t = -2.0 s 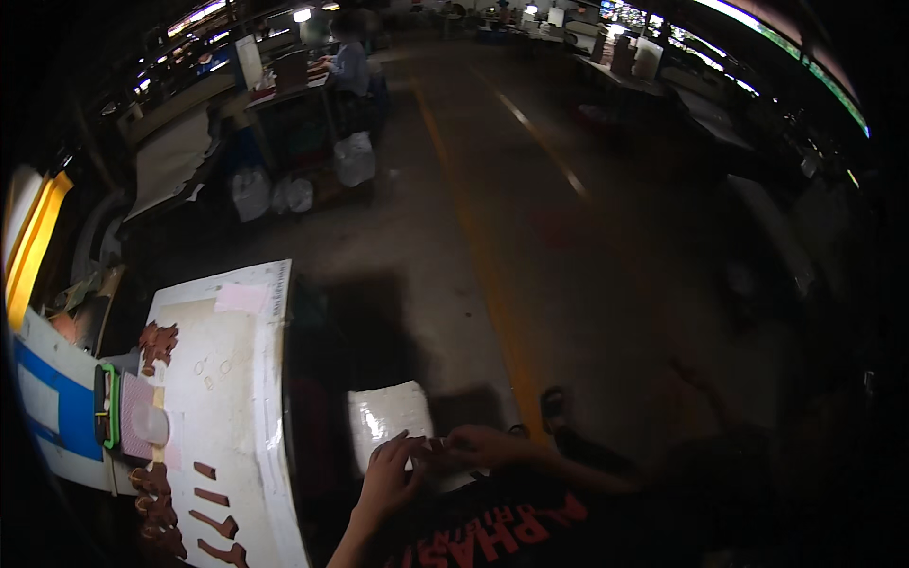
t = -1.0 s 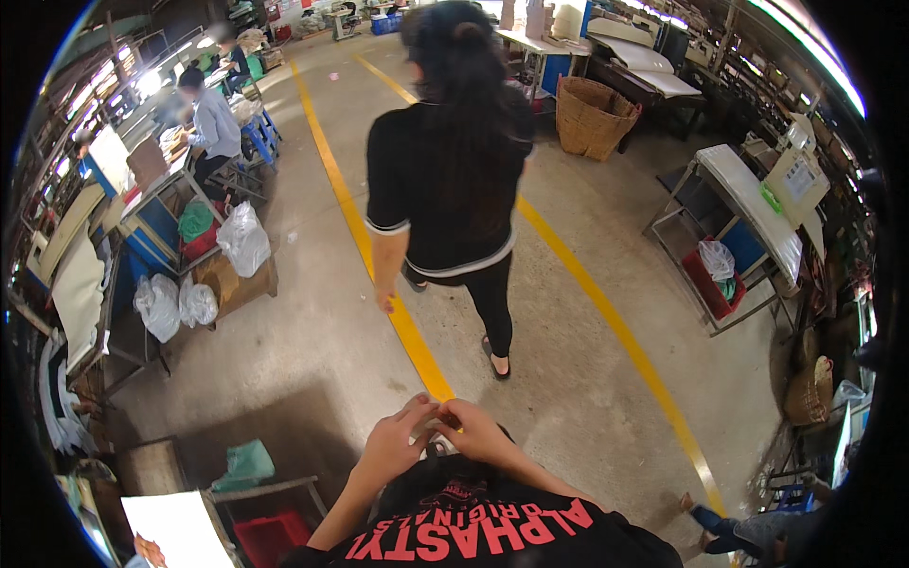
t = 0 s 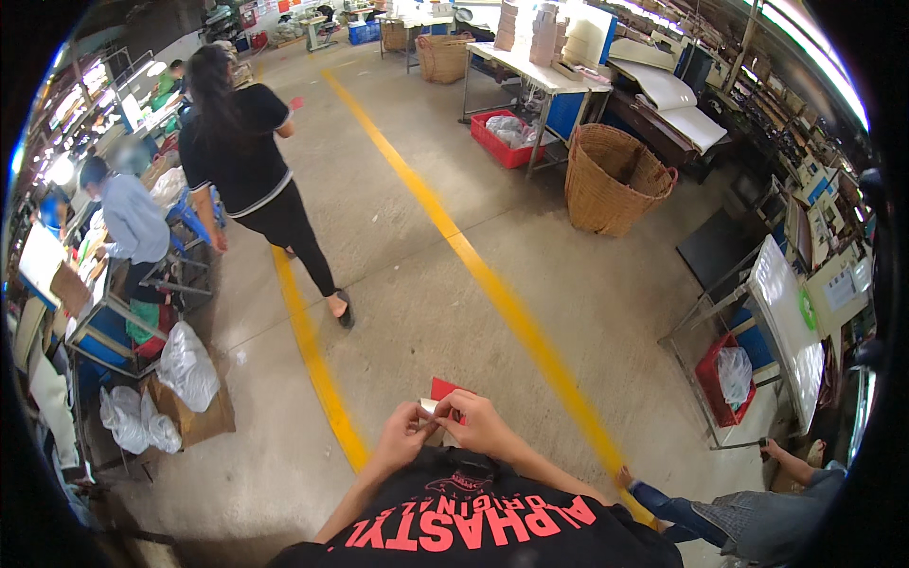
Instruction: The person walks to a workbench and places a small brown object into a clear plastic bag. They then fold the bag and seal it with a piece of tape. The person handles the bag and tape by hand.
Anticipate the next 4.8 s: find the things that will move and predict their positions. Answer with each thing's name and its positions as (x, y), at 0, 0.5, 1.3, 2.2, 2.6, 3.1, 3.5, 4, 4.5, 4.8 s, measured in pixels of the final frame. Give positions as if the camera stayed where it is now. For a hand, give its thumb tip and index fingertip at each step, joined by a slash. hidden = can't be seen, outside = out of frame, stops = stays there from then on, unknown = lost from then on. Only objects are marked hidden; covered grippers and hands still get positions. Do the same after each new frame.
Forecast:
roll of clear tape: (429, 413) (467, 235) (424, 129) (448, 99) (457, 109) (458, 124) (459, 126) (450, 102) (508, 72) (509, 64)
clear plastic bag: (521, 139) (521, 139) (521, 139) (521, 139) (521, 139) (526, 140) (501, 115) (508, 66) (549, 74) (545, 75)
left hand: (437, 424)/(430, 418) (468, 234)/(461, 233) (431, 127)/(426, 130) (453, 99)/(451, 101) (461, 110)/(465, 112) (469, 121)/(465, 124) (469, 124)/(465, 127) (457, 100)/(452, 105) (515, 71)/(513, 74) (513, 63)/(512, 64)
right hand: (441, 420)/(440, 412) (514, 243)/(515, 250) (501, 163)/(511, 175) (506, 117)/(507, 123) (506, 123)/(507, 128) (509, 146)/(514, 148) (474, 120)/(474, 121) (539, 51)/(545, 53) (602, 73)/(606, 80) (570, 49)/(578, 50)

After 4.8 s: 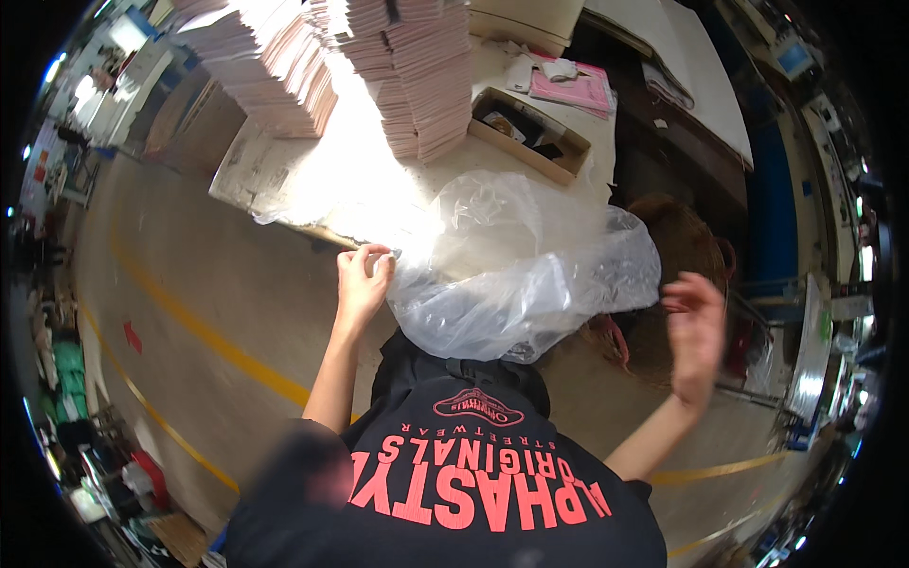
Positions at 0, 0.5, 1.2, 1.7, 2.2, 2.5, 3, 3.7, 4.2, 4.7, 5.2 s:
roll of clear tape: (375, 264) (366, 286) hidden hidden (293, 219) (283, 265) (332, 298) (263, 208) (269, 258) (298, 281) (321, 280)
clear plastic bag: (518, 270) (502, 242) (469, 167) (434, 182) (437, 186) (436, 203) (508, 169) (435, 198) (432, 179) (467, 201) (486, 214)
left hand: (383, 256)/(378, 249) (391, 267)/(386, 240) (303, 141)/(321, 120) (227, 206)/(256, 182) (278, 191)/(305, 177) (301, 232)/(307, 218) (370, 297)/(383, 286) (244, 148)/(265, 152) (283, 198)/(321, 160) (329, 244)/(360, 229) (345, 243)/(330, 220)
right hand: (673, 317)/(688, 279) (635, 253)/(631, 251) (695, 322)/(670, 271) (561, 176)/(562, 108) (444, 291)/(452, 262) (661, 202)/(639, 167) (751, 191)/(772, 105) (691, 187)/(682, 168) (387, 311)/(415, 244) (367, 317)/(370, 260) (436, 301)/(444, 309)

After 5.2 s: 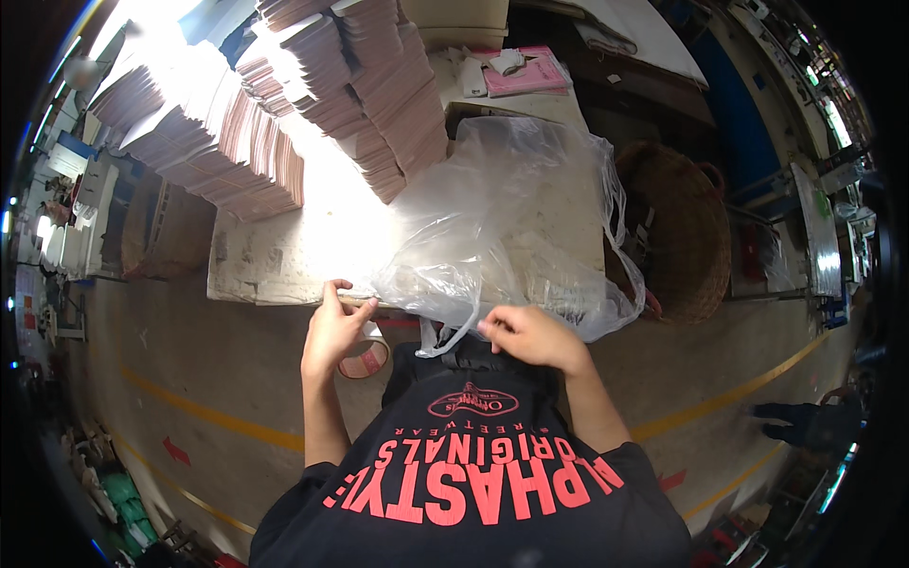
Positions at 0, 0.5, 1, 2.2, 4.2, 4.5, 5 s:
roll of clear tape: (364, 352) (378, 330) (345, 304) (323, 262) stops
clear plastic bag: (504, 234) (489, 238) (500, 225) (506, 239) (462, 234) (433, 227) (492, 255)
left hand: (371, 305)/(345, 287) (357, 278)/(369, 291) (327, 264)/(322, 245) (495, 298)/(510, 287) (356, 248)/(354, 237) (344, 260)/(348, 243) (382, 278)/(383, 223)
right hand: (483, 331)/(491, 335) (546, 264)/(534, 263) (567, 234)/(576, 208) (610, 246)/(605, 244) (456, 301)/(461, 284) (484, 278)/(474, 264) (569, 252)/(566, 244)

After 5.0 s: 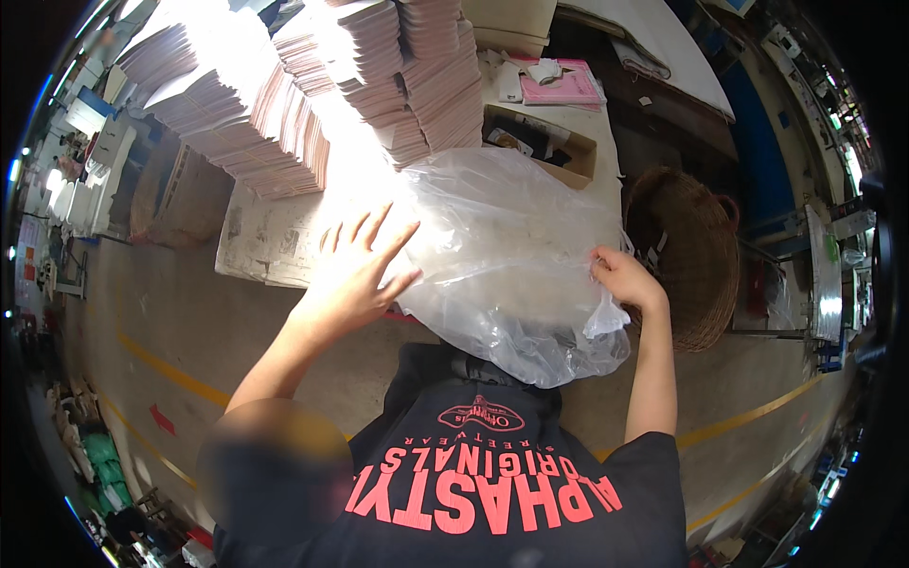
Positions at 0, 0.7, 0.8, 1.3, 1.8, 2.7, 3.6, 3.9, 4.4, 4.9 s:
clear plastic bag: (511, 263) (521, 257) (522, 257) (524, 276) (517, 268) (503, 268) (496, 268) stops
left hand: (405, 274)/(413, 218) (418, 272)/(404, 265) (436, 289)/(427, 284) (417, 305)/(436, 271) (419, 268)/(428, 245) (413, 258)/(423, 240) (413, 243)/(413, 225) (407, 240)/(408, 229) (401, 240)/(404, 227) (393, 235)/(396, 225)
right hand: (588, 269)/(586, 260) (491, 312)/(487, 288) (444, 315)/(451, 293) (594, 277)/(581, 262) (595, 276)/(585, 269) (557, 292)/(561, 263) (561, 272)/(559, 246) (560, 266)/(560, 252) (562, 265)/(562, 248) (576, 248)/(579, 245)

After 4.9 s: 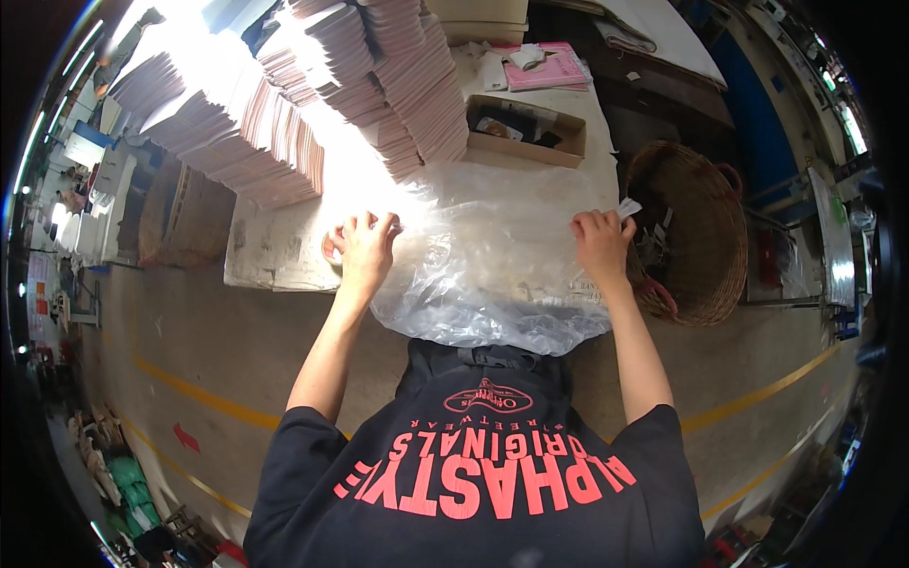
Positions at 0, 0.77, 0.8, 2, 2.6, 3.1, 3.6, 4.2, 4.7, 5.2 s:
clear plastic bag: (494, 258) (582, 160) (584, 159) (532, 227) (535, 231) (523, 225) (526, 242) stops
left hand: (391, 231)/(393, 220) (376, 84)/(382, 70) (376, 96)/(379, 87) (440, 251)/(454, 232) (436, 259)/(454, 242) (408, 236)/(425, 205) (446, 257)/(464, 236) (436, 254)/(450, 239) (436, 239)/(440, 221) (348, 189)/(352, 180)
right hand: (575, 227)/(577, 224) (802, 166)/(803, 164) (806, 173)/(808, 172) (585, 244)/(585, 227) (519, 242)/(527, 226) (561, 248)/(559, 227) (550, 260)/(554, 225) (550, 258)/(553, 235) (552, 254)/(551, 241) (557, 234)/(556, 225)

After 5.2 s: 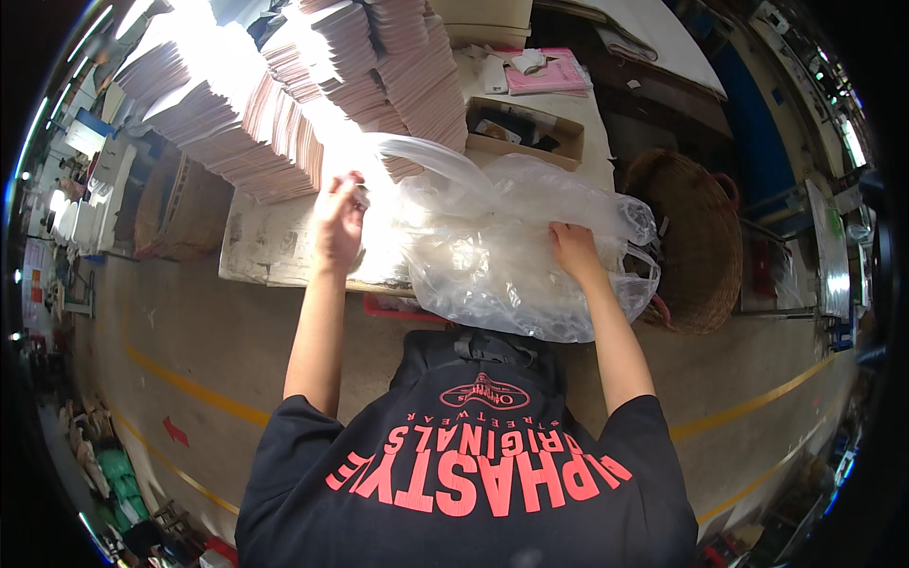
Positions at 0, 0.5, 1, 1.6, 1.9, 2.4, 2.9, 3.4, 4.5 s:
torn strip of clear plastic: (412, 151) (250, 187) (399, 297) stops
left hand: (346, 185)/(350, 177) (304, 204)/(253, 208) (416, 259)/(428, 232) (426, 262)/(435, 243) (425, 256)/(436, 243) (429, 246)/(436, 239) (421, 247)/(432, 239) (413, 240)/(424, 232) (409, 244)/(419, 232)
right hand: (552, 238)/(551, 229) (564, 241)/(567, 219) (569, 265)/(570, 241) (545, 266)/(538, 243) (539, 263)/(538, 251) (551, 244)/(551, 235) (582, 245)/(572, 236) (613, 240)/(600, 221) (636, 244)/(636, 208)

